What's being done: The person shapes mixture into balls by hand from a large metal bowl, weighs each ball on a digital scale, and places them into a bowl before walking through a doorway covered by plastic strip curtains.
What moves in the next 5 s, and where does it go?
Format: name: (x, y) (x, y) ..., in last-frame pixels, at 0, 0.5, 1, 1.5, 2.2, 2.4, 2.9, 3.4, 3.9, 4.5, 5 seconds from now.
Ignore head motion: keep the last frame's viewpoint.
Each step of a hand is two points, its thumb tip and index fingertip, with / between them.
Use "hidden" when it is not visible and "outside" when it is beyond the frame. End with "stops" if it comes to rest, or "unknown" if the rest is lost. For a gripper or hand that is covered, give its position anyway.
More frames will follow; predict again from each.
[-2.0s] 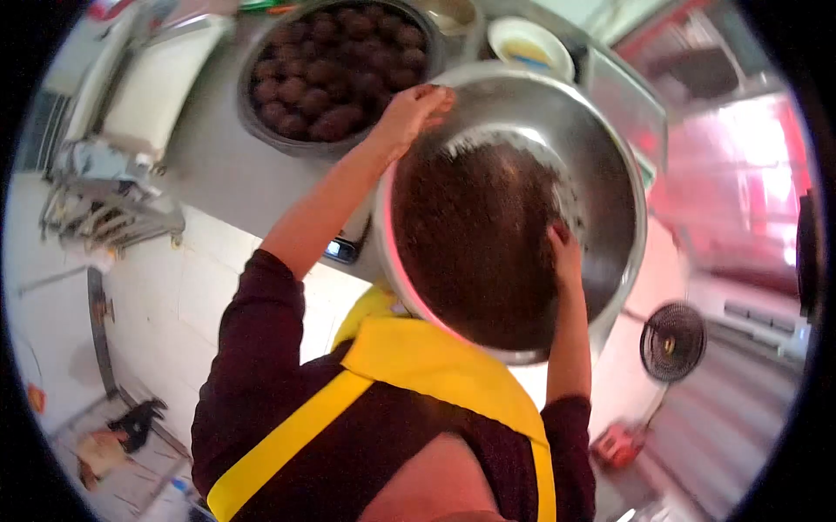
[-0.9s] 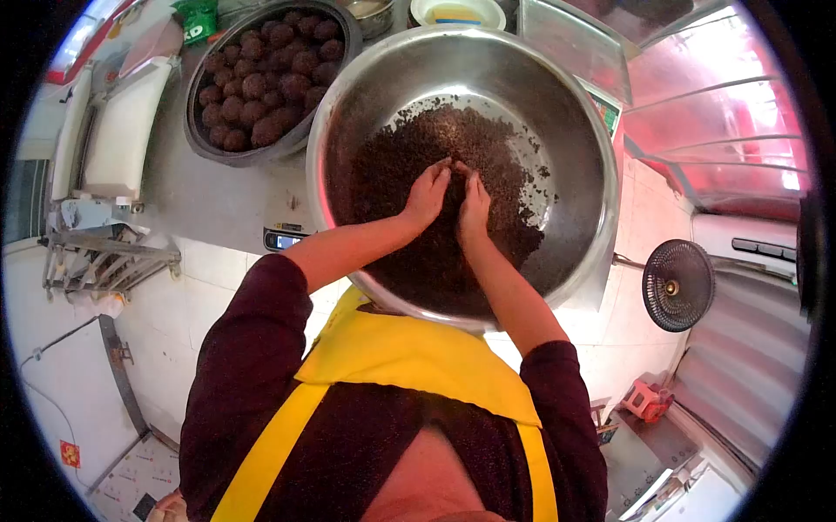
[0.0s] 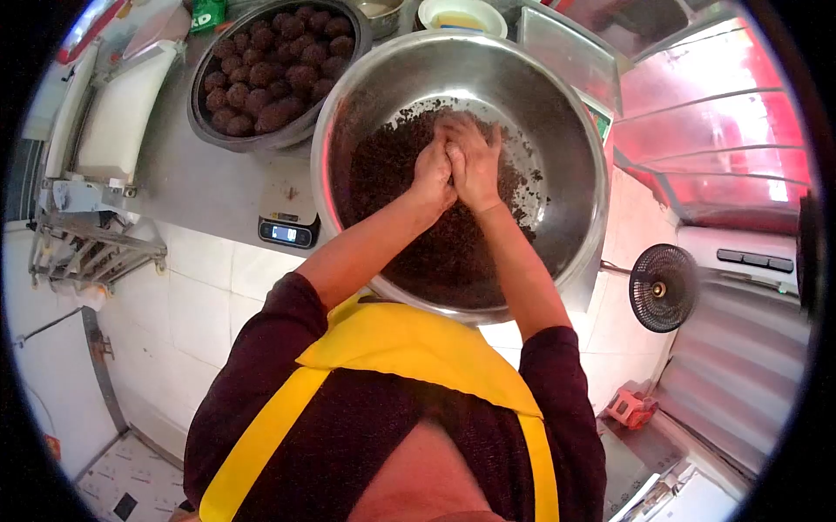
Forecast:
dark brown mixture ball: (453, 162) (450, 157) (456, 156) (452, 156) (455, 156) (455, 156) (453, 152) stops
left hand: (438, 126)/(461, 129) (432, 106)/(458, 127) (445, 112)/(465, 130) (443, 107)/(474, 125) (451, 118)/(468, 136) (451, 116)/(463, 136) (443, 113)/(463, 132) (436, 109)/(469, 129) (437, 110)/(465, 122) (444, 111)/(466, 121) (446, 107)/(467, 117)
right hand: (451, 142)/(445, 132) (481, 143)/(465, 130) (463, 133)/(460, 122) (448, 141)/(456, 127) (456, 147)/(459, 130) (455, 148)/(457, 127) (455, 147)/(455, 128) (448, 145)/(459, 120) (443, 148)/(452, 124) (445, 150)/(455, 118) (450, 165)/(457, 119)

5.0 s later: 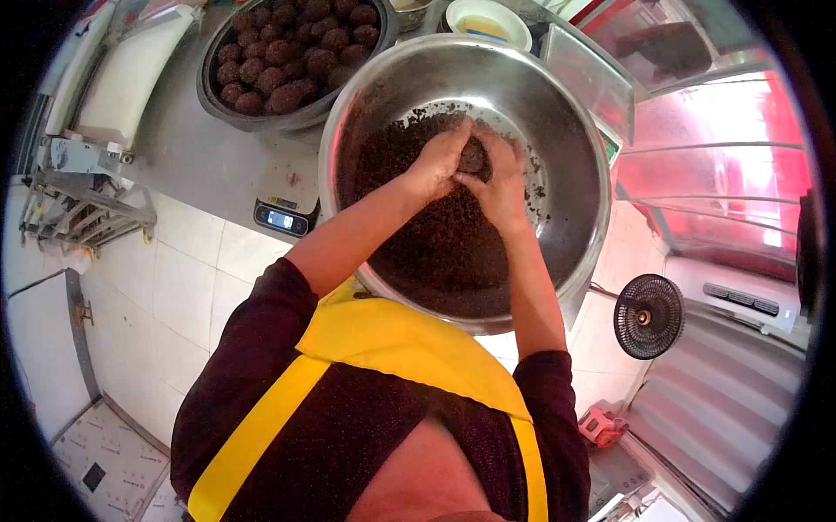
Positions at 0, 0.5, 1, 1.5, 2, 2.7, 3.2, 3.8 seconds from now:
dark brown mixture ball: (472, 158) (493, 150) (496, 173) (473, 172) (466, 180) (414, 141) (286, 177) (288, 180)
left hand: (468, 116)/(486, 129) (474, 127)/(477, 127) (456, 147)/(476, 130) (468, 188)/(485, 153) (455, 193)/(476, 159) (417, 164)/(417, 119) (290, 191)/(284, 164) (248, 181)/(235, 156)
right hand: (462, 175)/(477, 130) (484, 166)/(505, 134) (518, 161)/(489, 164) (500, 161)/(468, 171) (479, 166)/(459, 182) (483, 166)/(479, 165) (488, 172)/(483, 172) (487, 173)/(493, 167)

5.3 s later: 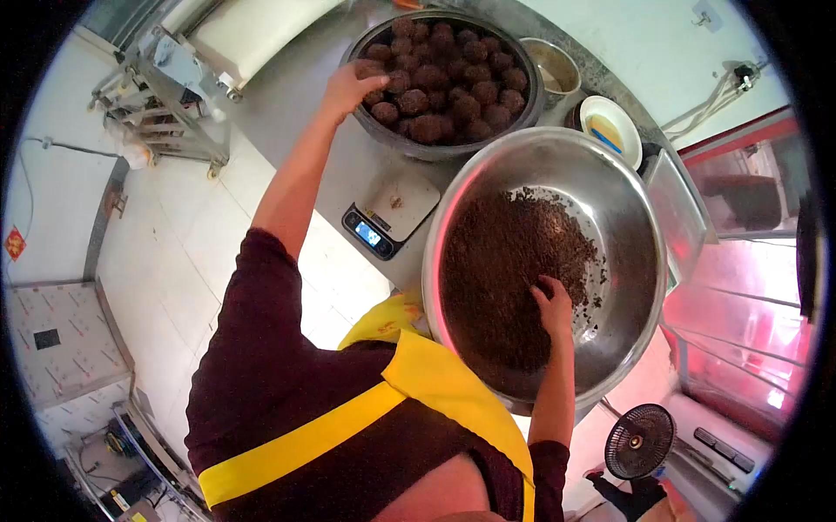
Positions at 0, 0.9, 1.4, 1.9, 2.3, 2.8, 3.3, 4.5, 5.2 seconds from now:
dark brown mixture ball: hidden hidden hidden (553, 269) (561, 265) (573, 259) (565, 244) (550, 259) hidden
left hand: (388, 76)/(375, 66) (539, 217)/(545, 201) (525, 254)/(528, 240) (552, 240)/(556, 244) (550, 233)/(564, 240) (568, 222)/(574, 238) (555, 226)/(560, 244) (556, 210)/(562, 239) (551, 228)/(554, 245)
right hand: (534, 288)/(544, 277) (531, 295)/(551, 277) (558, 273)/(553, 265) (567, 256)/(561, 245) (563, 252)/(556, 240) (588, 258)/(583, 240) (551, 256)/(550, 245) (553, 249)/(564, 234) (544, 253)/(552, 243)

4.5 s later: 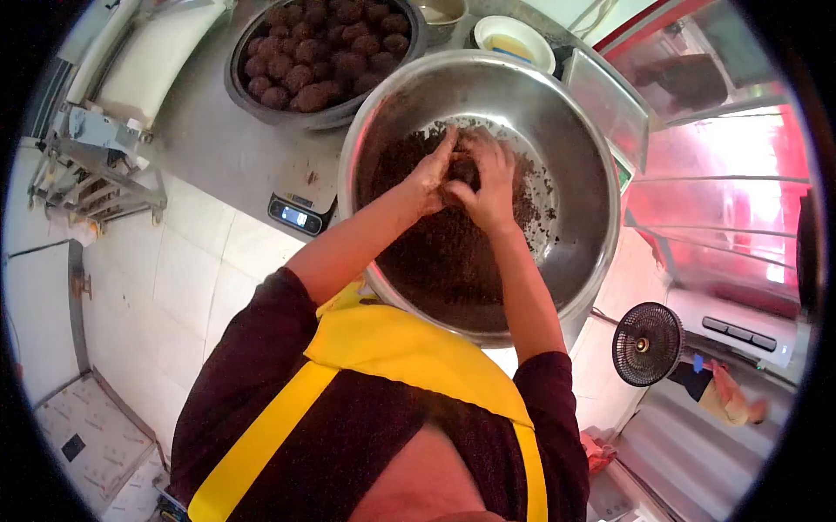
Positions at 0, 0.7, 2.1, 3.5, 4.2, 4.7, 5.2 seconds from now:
dark brown mixture ball: (461, 174) hidden (465, 173) (474, 170) (299, 177) stops
left hand: (453, 124)/(476, 154) (461, 146)/(474, 164) (456, 137)/(477, 160) (464, 184)/(479, 147) (298, 182)/(294, 144) (268, 170)/(262, 146) (298, 186)/(297, 152)
right hand: (461, 162)/(469, 145) (458, 172)/(465, 160) (453, 171)/(466, 149) (519, 175)/(495, 180) (424, 248)/(428, 210) (439, 190)/(455, 160) (455, 237)/(457, 205)

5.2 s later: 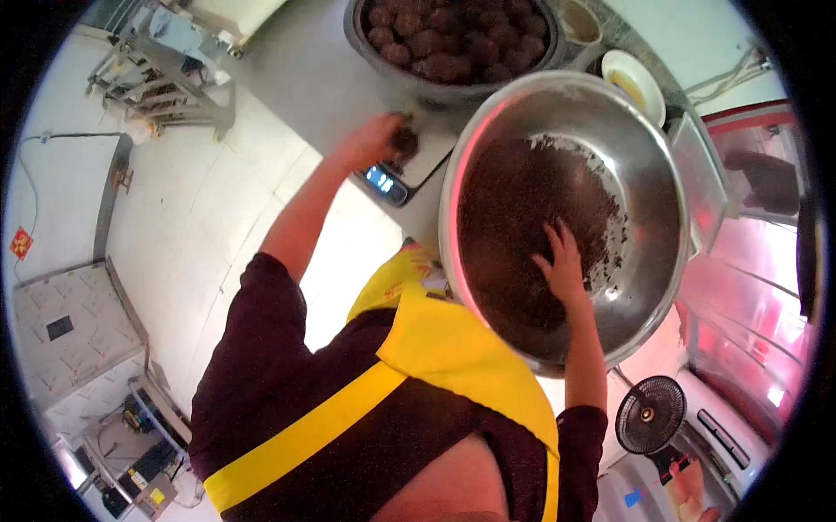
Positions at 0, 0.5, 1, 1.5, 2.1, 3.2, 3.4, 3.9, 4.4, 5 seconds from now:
dark brown mixture ball: (402, 141) (400, 41) (421, 11) hidden hidden hidden hidden hidden hidden hidden
dark brown mixture ball: hidden hidden hidden hidden hidden (581, 214) (581, 208) (579, 203) (578, 197) hidden
left hand: (398, 152)/(408, 117) (403, 56)/(394, 33) (422, 27)/outside outside (552, 167)/(543, 148) (585, 188)/(595, 200) (579, 183)/(592, 193) (586, 168)/(593, 182) (586, 165)/(583, 185) (584, 164)/(581, 185)
right hand: (535, 257)/(547, 226) (538, 252)/(549, 223) (538, 251)/(549, 223) (551, 249)/(572, 218) (595, 223)/(606, 229) (598, 206)/(589, 198) (589, 199)/(585, 196) (587, 193)/(580, 186) (588, 194)/(587, 181) (580, 190)/(578, 181)

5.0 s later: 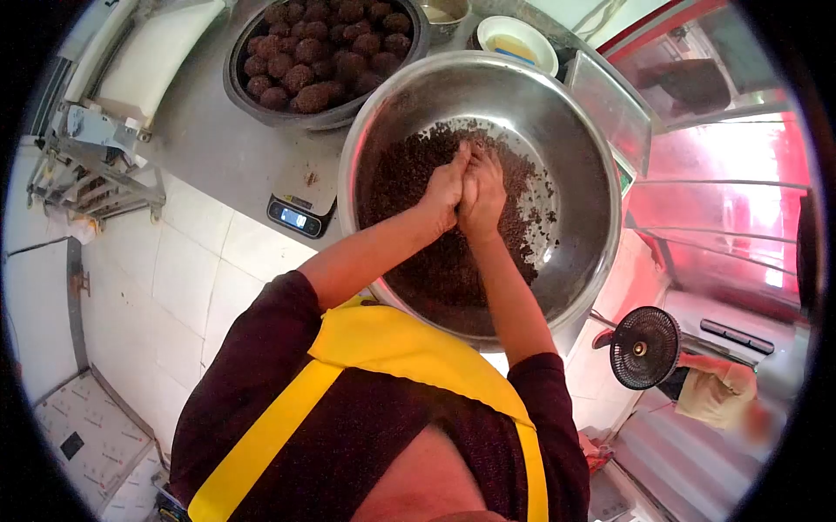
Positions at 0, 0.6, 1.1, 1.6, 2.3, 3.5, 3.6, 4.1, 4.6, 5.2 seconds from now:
dark brown mixture ball: hidden hidden hidden hidden (474, 177) (474, 169) (473, 164) (480, 168) (496, 171) (482, 186)
left hand: (463, 139)/(474, 159) (464, 146)/(479, 164) (476, 134)/(482, 154) (470, 142)/(484, 162) (473, 135)/(484, 158) (471, 127)/(490, 148) (465, 119)/(480, 136) (471, 126)/(496, 145) (482, 155)/(479, 147) (467, 203)/(490, 165)
right hand: (465, 165)/(463, 157) (463, 169)/(468, 164) (469, 164)/(473, 151) (466, 171)/(474, 157) (473, 170)/(479, 155) (465, 169)/(482, 142) (462, 182)/(487, 142) (467, 183)/(489, 149) (516, 168)/(512, 156) (523, 173)/(485, 178)

